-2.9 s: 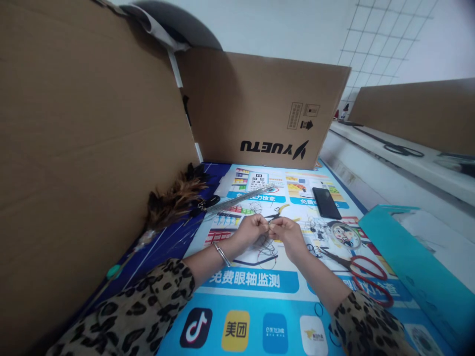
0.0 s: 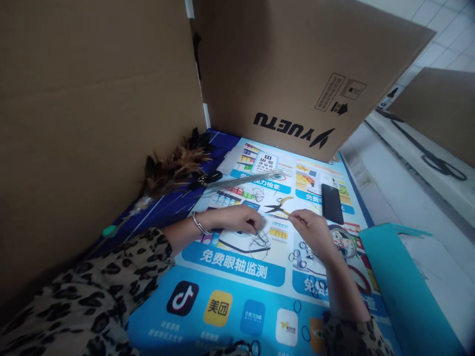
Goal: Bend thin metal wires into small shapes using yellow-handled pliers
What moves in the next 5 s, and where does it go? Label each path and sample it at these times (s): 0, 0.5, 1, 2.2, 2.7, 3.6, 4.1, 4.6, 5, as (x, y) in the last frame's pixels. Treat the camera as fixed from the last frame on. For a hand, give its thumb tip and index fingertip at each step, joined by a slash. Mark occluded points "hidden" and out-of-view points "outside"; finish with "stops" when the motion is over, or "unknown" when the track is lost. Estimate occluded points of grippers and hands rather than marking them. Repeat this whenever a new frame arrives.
yellow-handled pliers: (279, 208) (279, 208) (279, 208) (279, 208) (279, 208) (279, 208) (279, 208) (281, 209) (294, 204)
thin metal wire: hidden hidden hidden hidden hidden (270, 215) (264, 203) stops
right hand: (294, 218)/(290, 218) (312, 214)/(309, 214) (319, 214)/(315, 215) (288, 350)/(281, 304) (303, 255)/(296, 242) (324, 270)/(324, 276) (293, 214)/(291, 218) (290, 215)/(287, 210) (292, 209)/(294, 199)

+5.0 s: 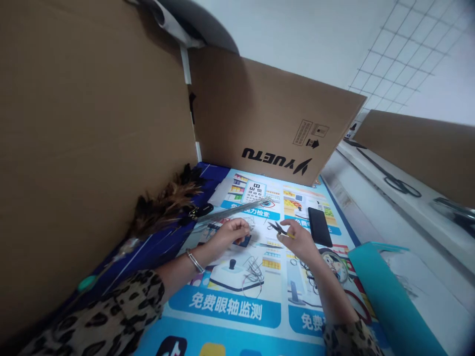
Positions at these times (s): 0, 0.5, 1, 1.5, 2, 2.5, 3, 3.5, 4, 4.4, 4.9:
yellow-handled pliers: (282, 231) (294, 238) (283, 246) (281, 246) (281, 248) (282, 244) (278, 245) (277, 248) stops
thin metal wire: (254, 233) (270, 239) (268, 246) (267, 249) (269, 251) (266, 245) (261, 238) (262, 241) stops
left hand: (249, 230)/(248, 232) (265, 237)/(262, 237) (269, 242)/(264, 242) (266, 245)/(262, 246) (270, 246)/(266, 248) (264, 234)/(261, 239) (259, 228)/(256, 234) (260, 232)/(259, 237) (262, 234)/(260, 238) (262, 234)/(259, 239) (262, 236)/(260, 242)
right hand: (281, 237)/(282, 226) (291, 235)/(286, 234) (272, 250)/(271, 250) (270, 252)/(271, 252) (272, 254)/(272, 255) (274, 252)/(273, 247) (279, 246)/(283, 242) (280, 247)/(283, 243) (280, 246)/(284, 249) stops

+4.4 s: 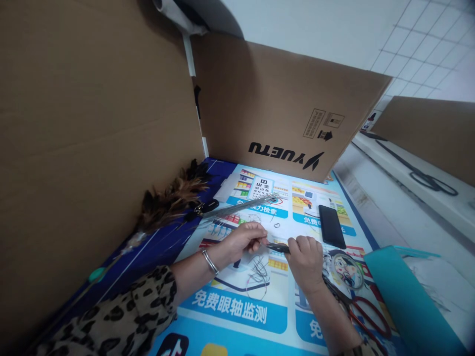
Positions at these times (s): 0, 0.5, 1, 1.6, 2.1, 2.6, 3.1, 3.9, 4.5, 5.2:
right hand: (288, 246)/(291, 246) (286, 245)/(291, 249) (285, 244)/(292, 251) (287, 249)/(288, 250) (281, 251)/(283, 252) (284, 250)/(286, 249) (285, 245)/(287, 243) (283, 247)/(287, 248) stops

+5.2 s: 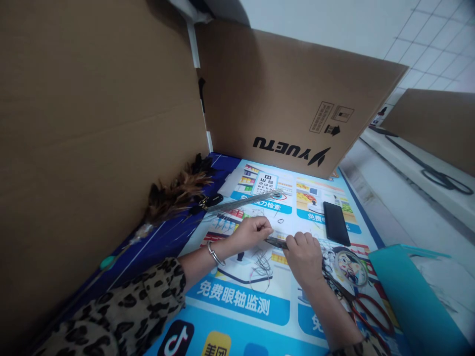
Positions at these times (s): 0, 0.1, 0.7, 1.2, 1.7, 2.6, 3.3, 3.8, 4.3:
yellow-handled pliers: (281, 243) (280, 243) (282, 243) (282, 244) (281, 244) (283, 242) (290, 236) stops
left hand: (270, 231)/(269, 235) (270, 231)/(269, 236) (273, 232)/(275, 238) (274, 236)/(277, 240) (273, 232)/(273, 236) (273, 227)/(270, 231) (260, 240)/(259, 241) (260, 237)/(258, 235) (262, 236)/(261, 235)

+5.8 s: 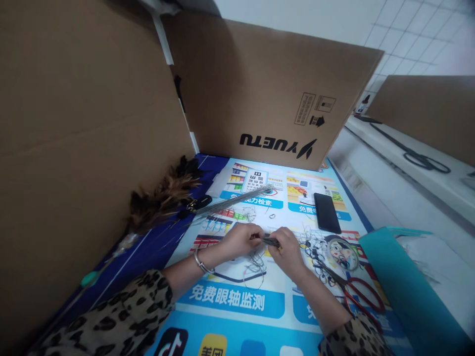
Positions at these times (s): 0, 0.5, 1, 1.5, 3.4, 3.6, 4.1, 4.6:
yellow-handled pliers: (272, 241) (274, 237) (292, 226) (280, 233) (270, 244) (269, 245) (281, 237) (276, 242)
left hand: (256, 240)/(263, 241) (258, 231)/(260, 232) (255, 230)/(257, 231) (251, 245)/(251, 244) (256, 263)/(259, 261) (254, 267)/(254, 268) (261, 257)/(258, 263) (263, 250)/(255, 254)
right hand: (274, 241)/(271, 242) (284, 235)/(285, 236) (303, 230)/(303, 228) (286, 235)/(285, 233) (269, 247)/(266, 243) (268, 248)/(265, 243) (272, 241)/(271, 240) (269, 245)/(270, 249)

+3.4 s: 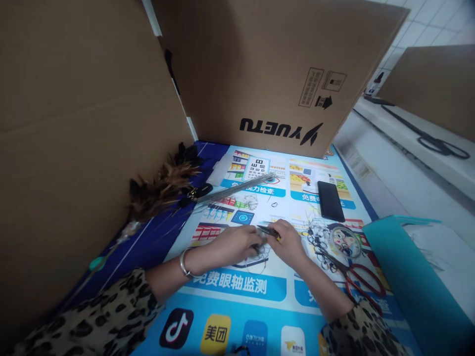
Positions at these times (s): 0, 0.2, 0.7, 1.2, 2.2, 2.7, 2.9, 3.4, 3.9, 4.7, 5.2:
yellow-handled pliers: (272, 232) (271, 233) (283, 226) (278, 230) (275, 229) (277, 230) (275, 231) (274, 232) stops
thin metal wire: hidden hidden (266, 244) (264, 237) (257, 226) stops
left hand: (258, 251)/(261, 248) (256, 254)/(256, 255) (263, 245)/(260, 250) (264, 238)/(257, 242) (255, 218)/(254, 224) (254, 220)/(253, 226) (254, 221)/(253, 227) (255, 221)/(255, 229) (256, 222)/(255, 229) (256, 221)/(254, 227) (254, 225)/(257, 229)
right hand: (271, 235)/(268, 231) (270, 236)/(267, 231) (274, 229)/(274, 228) (271, 233)/(272, 237) (280, 228)/(281, 225) (279, 227)/(282, 223) (278, 228)/(281, 224) (278, 229)/(281, 226) (277, 229)/(280, 228) (276, 230)/(284, 235) (277, 235)/(278, 235)

